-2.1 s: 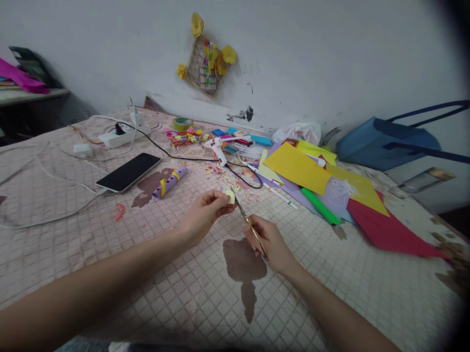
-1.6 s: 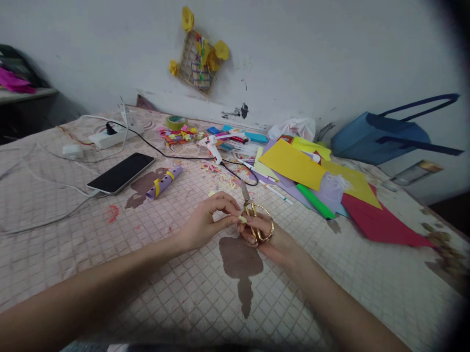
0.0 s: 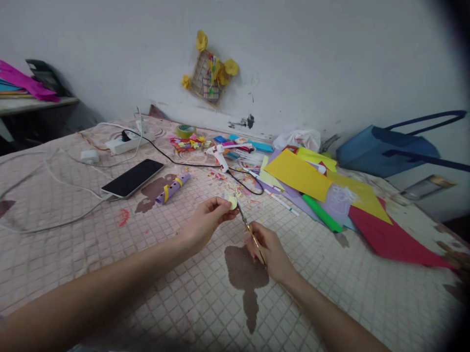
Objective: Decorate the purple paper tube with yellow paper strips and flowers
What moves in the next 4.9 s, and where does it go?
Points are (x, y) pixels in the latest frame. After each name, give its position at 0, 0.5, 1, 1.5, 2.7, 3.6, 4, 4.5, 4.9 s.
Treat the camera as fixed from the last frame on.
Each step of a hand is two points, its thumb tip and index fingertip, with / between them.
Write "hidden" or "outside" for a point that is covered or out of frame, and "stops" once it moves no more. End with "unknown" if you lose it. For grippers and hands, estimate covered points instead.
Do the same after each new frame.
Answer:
gold-handled scissors: (249, 228) (249, 229) (250, 229) (249, 229) (268, 213) (267, 213) (265, 215) (264, 214) (258, 219)
small pale yellow paper piece: (233, 202) (233, 203) (232, 201) (230, 200) (244, 219) (244, 227) (244, 225) (243, 225) (237, 209)
left hand: (234, 203)/(231, 209) (232, 203)/(231, 208) (231, 202)/(230, 207) (228, 200)/(227, 205) (245, 218)/(239, 222) (247, 227)/(240, 230) (249, 229)/(242, 232) (248, 227)/(241, 229) (240, 212)/(234, 215)
right hand: (243, 232)/(251, 245) (243, 232)/(251, 245) (242, 234)/(250, 245) (241, 235)/(252, 246) (253, 225)/(257, 222) (253, 225)/(257, 224) (252, 227)/(256, 225) (250, 227)/(254, 224) (251, 223)/(254, 235)

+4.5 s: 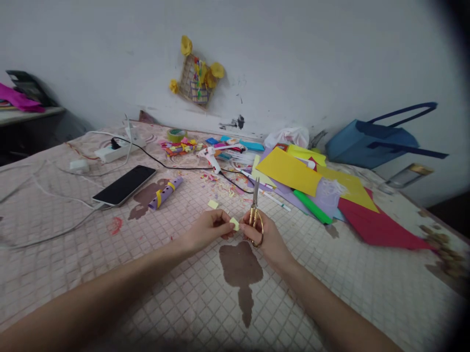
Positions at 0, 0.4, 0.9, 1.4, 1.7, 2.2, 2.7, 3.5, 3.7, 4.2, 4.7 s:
gold-handled scissors: (254, 212) (248, 218) (244, 227) stops
small pale yellow paper piece: (234, 224) (228, 209) (223, 202) stops
left hand: (239, 226)/(233, 228) (231, 212)/(226, 215) (224, 205)/(221, 208) (225, 206)/(222, 209) (225, 208)/(224, 210) (225, 207)/(224, 211) (225, 207)/(223, 211) (224, 206)/(221, 208) (223, 205)/(221, 207) stops
right hand: (241, 226)/(245, 222) (242, 221)/(246, 233) (236, 232)/(247, 241) (235, 234)/(247, 243) (235, 234)/(245, 242) (234, 235)/(244, 243) (235, 233)/(245, 243) (238, 232)/(249, 243) (237, 234)/(248, 243) stops

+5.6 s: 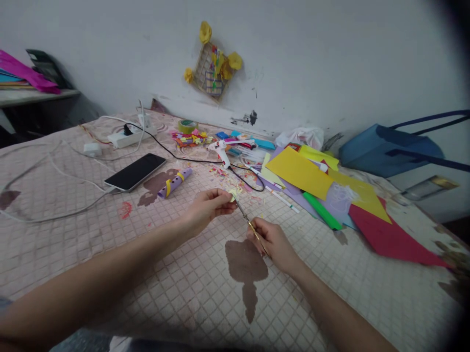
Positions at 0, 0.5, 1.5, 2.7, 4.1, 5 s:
right hand: (245, 233)/(255, 241) (242, 232)/(248, 241) (241, 233)/(248, 242) (246, 230)/(254, 242) (247, 230)/(258, 241) (257, 223)/(254, 234)

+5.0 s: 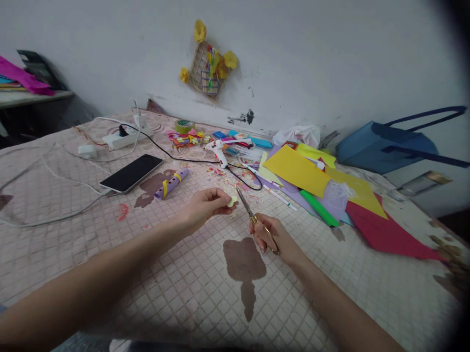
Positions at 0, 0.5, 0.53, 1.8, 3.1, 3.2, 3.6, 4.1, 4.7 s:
gold-handled scissors: (255, 220) (261, 210) (261, 211) (260, 212) (268, 208) (268, 209) (265, 211) (252, 221) (247, 225)
small pale yellow paper piece: (233, 201) (245, 225) (245, 226) (243, 219) (249, 207) (249, 210) (247, 210) (231, 193) (227, 194)
left hand: (234, 200)/(229, 203) (246, 224)/(240, 228) (246, 224)/(240, 228) (245, 225)/(238, 227) (249, 214)/(244, 219) (250, 216)/(245, 221) (250, 216)/(242, 221) (233, 197)/(229, 203) (231, 198)/(229, 205)
right hand: (254, 222)/(252, 233) (247, 223)/(253, 222) (247, 223)/(253, 222) (248, 223)/(252, 221) (251, 217)/(257, 215) (252, 217)/(257, 215) (252, 220)/(257, 218) (248, 225)/(253, 239) (242, 229)/(249, 242)

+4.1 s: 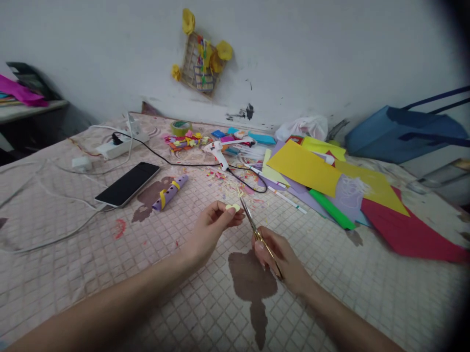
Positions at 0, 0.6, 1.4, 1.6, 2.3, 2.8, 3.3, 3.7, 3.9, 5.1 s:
gold-handled scissors: (258, 235) (253, 239) (251, 237) (252, 237) (254, 234) (258, 229) (259, 229) (266, 222) (267, 222) (255, 235)
small pale yellow paper piece: (233, 207) (228, 209) (228, 209) (228, 209) (228, 207) (206, 200) stops
small pale yellow paper square: (221, 204) (221, 204) (221, 204) (221, 204) (221, 204) (221, 204) (235, 219) (249, 232) (249, 235) (234, 208)
left hand: (236, 209)/(232, 215) (234, 210)/(231, 218) (234, 212)/(231, 218) (233, 211)/(231, 218) (234, 210)/(231, 216) (205, 201)/(200, 204) (220, 204)/(224, 203) (247, 231)/(246, 234) (251, 231)/(249, 230) (235, 209)/(230, 213)
right hand: (254, 241)/(261, 254) (248, 244)/(256, 258) (244, 244)/(254, 256) (245, 244)/(254, 256) (250, 240)/(259, 256) (254, 233)/(254, 245) (256, 231)/(254, 243) (254, 230)/(259, 235) (252, 232)/(257, 232) (249, 242)/(260, 255)

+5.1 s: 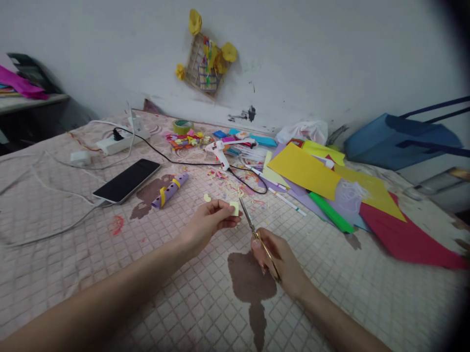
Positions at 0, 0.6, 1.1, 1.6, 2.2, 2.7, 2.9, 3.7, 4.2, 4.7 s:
gold-handled scissors: (256, 235) (254, 238) (254, 238) (254, 238) (254, 239) (257, 233) (264, 226) (269, 223) (266, 225) (271, 222)
small pale yellow paper square: (234, 208) (234, 209) (234, 210) (234, 209) (232, 208) (233, 209) (237, 216) (246, 232) (255, 239) (251, 239)
left hand: (237, 208)/(231, 212) (237, 209)/(232, 213) (237, 209)/(233, 214) (235, 209)/(231, 213) (234, 207)/(231, 211) (234, 208)/(232, 213) (238, 213)/(235, 218) (250, 230)/(244, 234) (253, 238)/(253, 240) (253, 239)/(249, 241)
right hand: (250, 242)/(261, 256) (247, 244)/(258, 256) (247, 244)/(256, 256) (247, 245)/(257, 257) (248, 245)/(257, 258) (252, 237)/(259, 253) (257, 232)/(258, 242) (254, 236)/(258, 234) stops

